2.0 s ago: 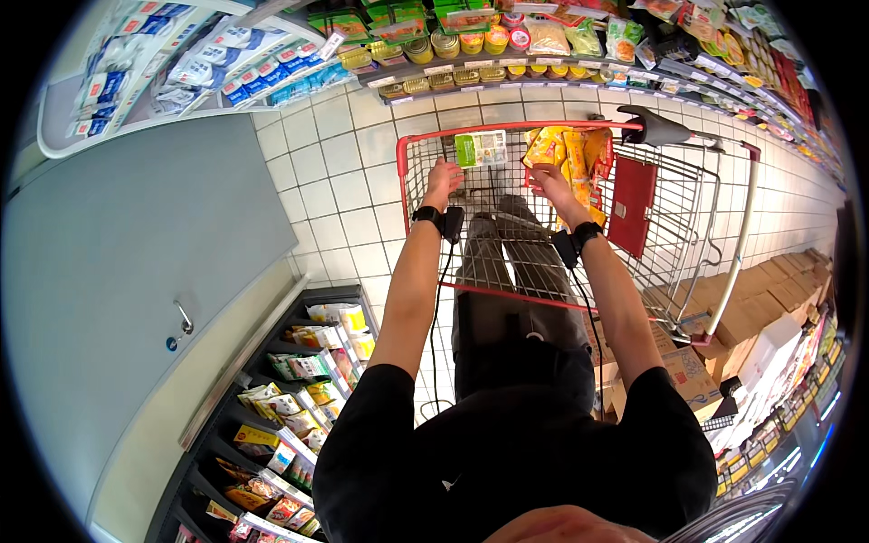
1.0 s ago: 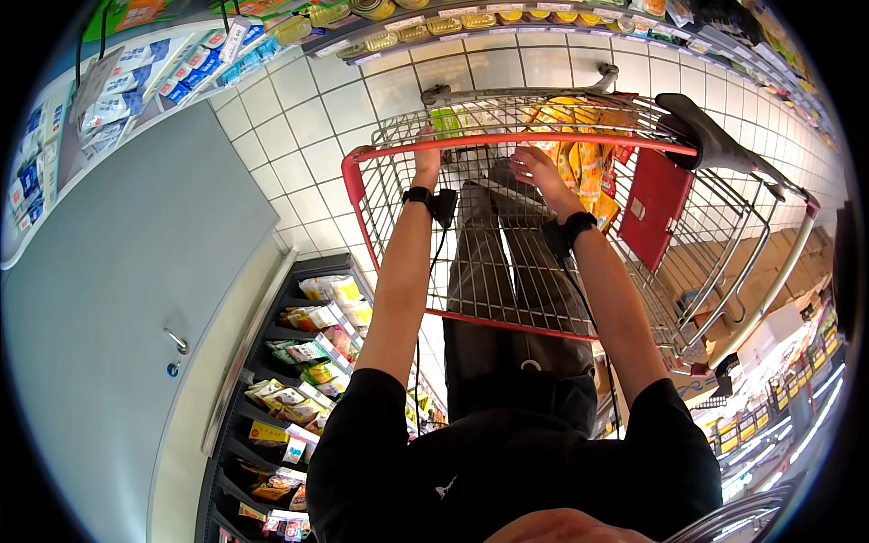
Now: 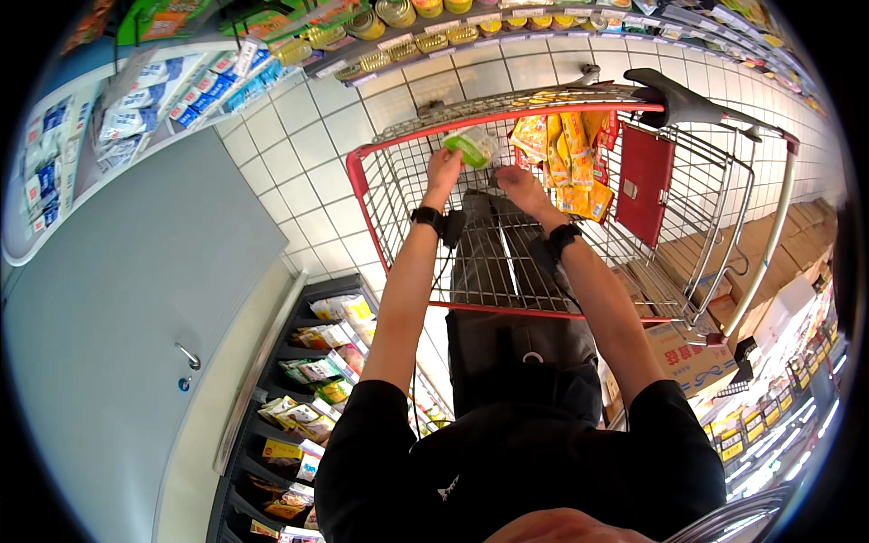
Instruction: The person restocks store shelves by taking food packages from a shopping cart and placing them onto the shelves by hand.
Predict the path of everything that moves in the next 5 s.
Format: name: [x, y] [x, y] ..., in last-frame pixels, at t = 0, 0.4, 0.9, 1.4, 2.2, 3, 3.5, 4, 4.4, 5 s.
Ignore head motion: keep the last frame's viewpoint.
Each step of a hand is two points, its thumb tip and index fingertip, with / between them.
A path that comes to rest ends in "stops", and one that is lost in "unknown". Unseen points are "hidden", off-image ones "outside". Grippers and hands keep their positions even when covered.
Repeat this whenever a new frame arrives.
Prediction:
green and white pickled vegetable packet: [470, 147] [485, 184] [566, 254] [666, 327] [712, 421] [761, 376] [792, 337] [821, 286] [835, 264] [837, 229]
left hand: [459, 149]/[460, 153] [475, 182]/[482, 179] [530, 241]/[514, 219] [611, 321]/[615, 306] [685, 415]/[688, 404] [748, 379]/[750, 366] [782, 346]/[781, 334] [819, 290]/[812, 281] [832, 269]/[826, 259] [836, 237]/[832, 226]
right hand: [498, 181]/[498, 173] [495, 196]/[499, 163] [570, 252]/[571, 232] [634, 349]/[639, 317] [684, 427]/[693, 413] [748, 380]/[749, 366] [777, 340]/[778, 328] [819, 292]/[812, 280] [829, 273]/[825, 261] [833, 236]/[830, 224]

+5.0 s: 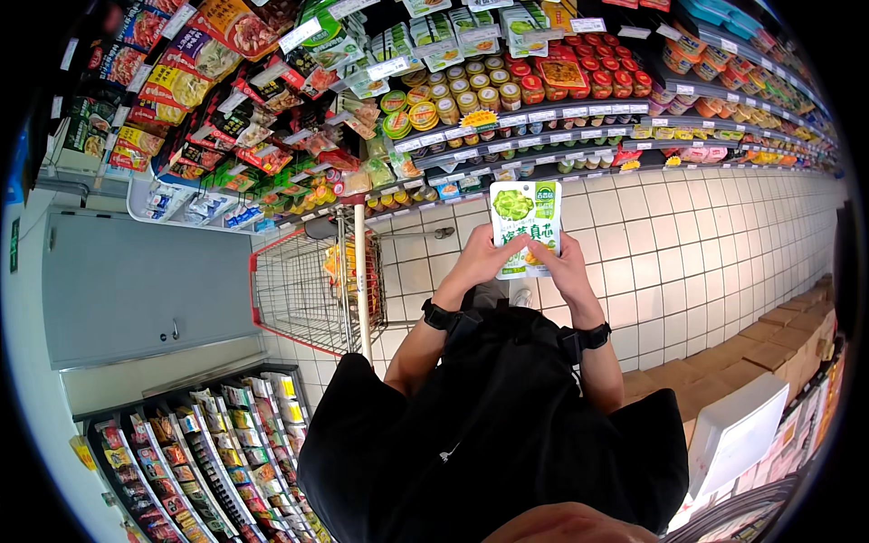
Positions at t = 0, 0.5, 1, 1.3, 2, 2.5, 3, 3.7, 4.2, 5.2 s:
green and white pickled vegetable packet: [525, 228] [497, 156] [470, 109] [467, 102] [464, 90] [458, 87] [457, 88] [457, 69] hidden hidden
left hand: [526, 240]/[529, 234] [490, 162]/[491, 156] [455, 119]/[454, 116] [450, 110]/[450, 109] [446, 97]/[446, 93] [442, 96]/[442, 93] [436, 88]/[436, 86] [443, 96]/[440, 95] [438, 109]/[449, 109] [427, 198]/[439, 195]
right hand: [532, 244]/[528, 236] [512, 162]/[507, 159] [484, 113]/[484, 112] [479, 105]/[477, 101] [476, 93]/[475, 85] [471, 89]/[469, 84] [469, 83]/[470, 82] [476, 88]/[484, 84] [508, 90]/[506, 83] [512, 182]/[502, 167]

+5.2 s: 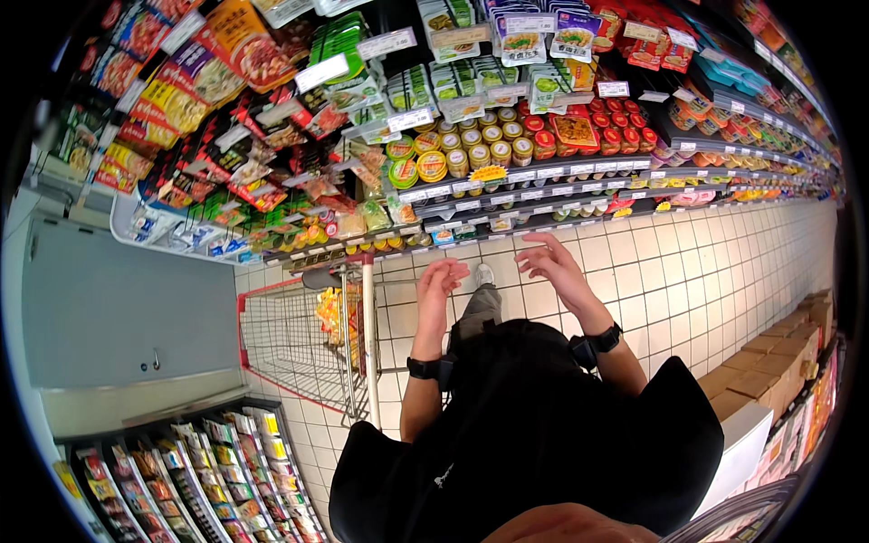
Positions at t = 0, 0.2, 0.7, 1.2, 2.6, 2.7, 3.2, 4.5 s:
yellow snack packet: hidden hidden hidden hidden hidden hidden [300, 315] [331, 310]
left hand: [444, 266]/[455, 261] [442, 315]/[452, 309] [393, 390]/[402, 381] [313, 481]/[318, 473] [247, 412]/[254, 407] [249, 406]/[256, 401] [295, 347]/[303, 348] [329, 322]/[331, 318]
right hand: [535, 258]/[526, 241] [528, 304]/[516, 289] [471, 375]/[457, 365] [350, 452]/[342, 445] [275, 399]/[275, 395] [277, 397]/[277, 392] [313, 365]/[314, 362] [343, 343]/[342, 346]

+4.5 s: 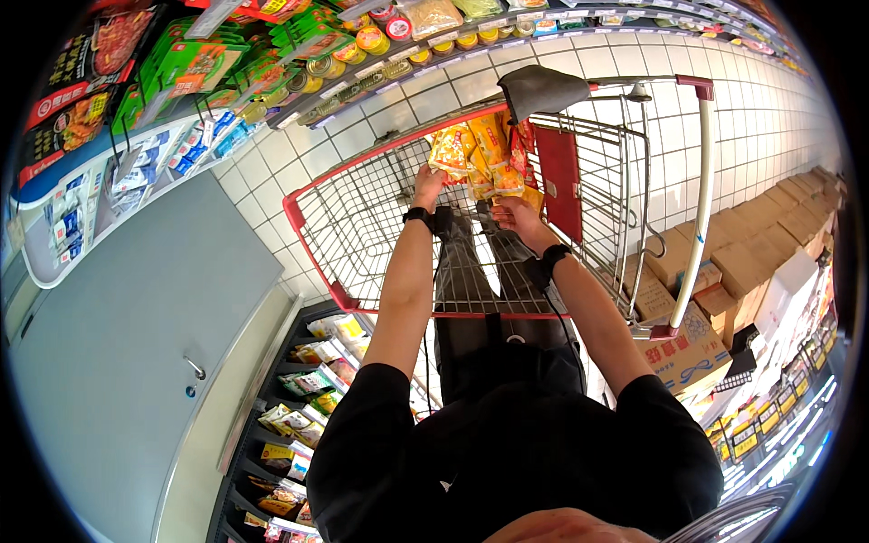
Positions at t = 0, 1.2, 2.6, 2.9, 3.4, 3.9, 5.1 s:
yellow snack packet: [451, 152] [494, 215] [646, 420] [712, 403] [740, 393] [801, 329] hidden
left hand: [442, 170]/[435, 163] [463, 235]/[468, 226] [614, 369]/[614, 356] [686, 363]/[685, 353] [727, 360]/[723, 349] [785, 296]/[780, 288] unknown
right hand: [503, 199]/[495, 202] [507, 213]/[506, 202] [637, 394]/[635, 384] [693, 380]/[694, 370] [718, 371]/[721, 362] [777, 314]/[777, 304] unknown

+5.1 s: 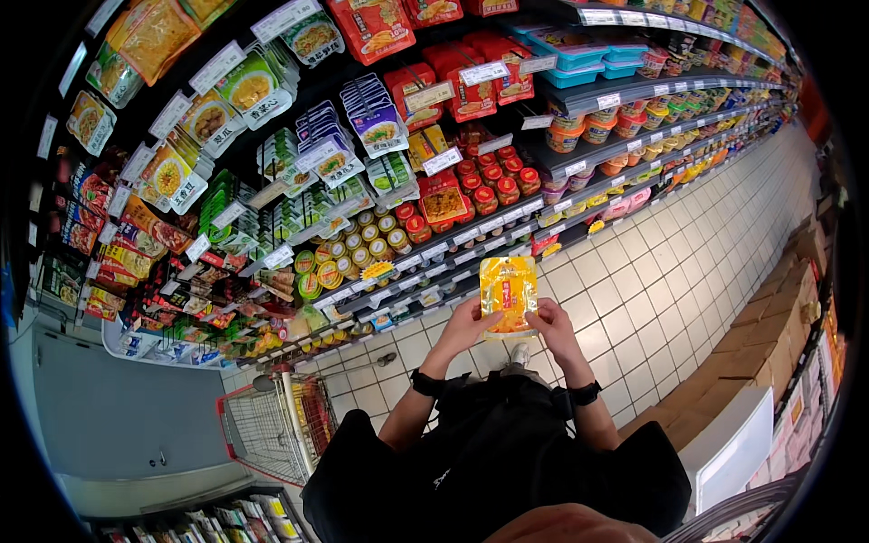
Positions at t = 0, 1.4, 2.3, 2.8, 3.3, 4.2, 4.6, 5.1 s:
yellow snack packet: [508, 295] [446, 173] [436, 155] [442, 151] [428, 149] stops
left hand: [500, 314]/[500, 302] [448, 211]/[442, 208] [447, 182]/[424, 172] [442, 180]/[419, 170] [426, 222]/[431, 219] [413, 394]/[407, 382] [385, 445]/[379, 438] [326, 457]/[322, 458]
right hand: [528, 316]/[527, 308] [478, 200]/[479, 196] [467, 177]/[465, 172] [455, 173]/[458, 168] [478, 195]/[468, 194] [457, 306]/[449, 317] [415, 351]/[410, 359] [327, 409]/[319, 408]

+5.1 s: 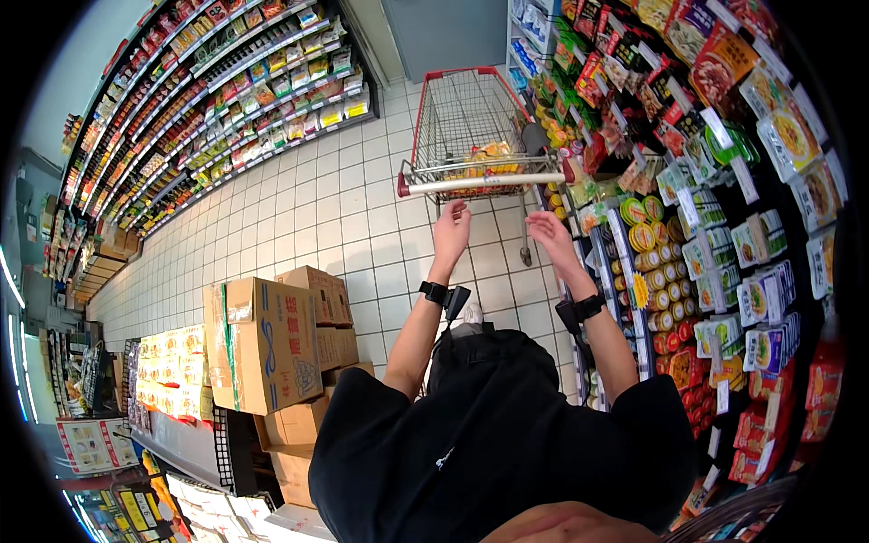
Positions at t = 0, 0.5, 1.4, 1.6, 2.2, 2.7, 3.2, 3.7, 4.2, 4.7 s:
wire shopping cart with red trim: [472, 138] [472, 131] [468, 134] [466, 134] [466, 140] [476, 152] [489, 179] [500, 199] [501, 212] [506, 221]
left hand: [465, 210]/[461, 203] [470, 199]/[450, 178] [448, 199]/[444, 203] [449, 200]/[447, 201] [450, 209]/[446, 209] [449, 229]/[444, 228] [469, 266]/[463, 265] [490, 295]/[481, 292] [483, 346]/[467, 324] [437, 421]/[425, 415]
right hand: [532, 230]/[531, 217] [514, 197]/[521, 172] [525, 194]/[530, 189] [524, 193]/[529, 190] [525, 202]/[530, 199] [531, 222]/[534, 220] [553, 253]/[556, 252] [570, 278]/[572, 274] [572, 288]/[575, 280] [564, 293]/[570, 272]

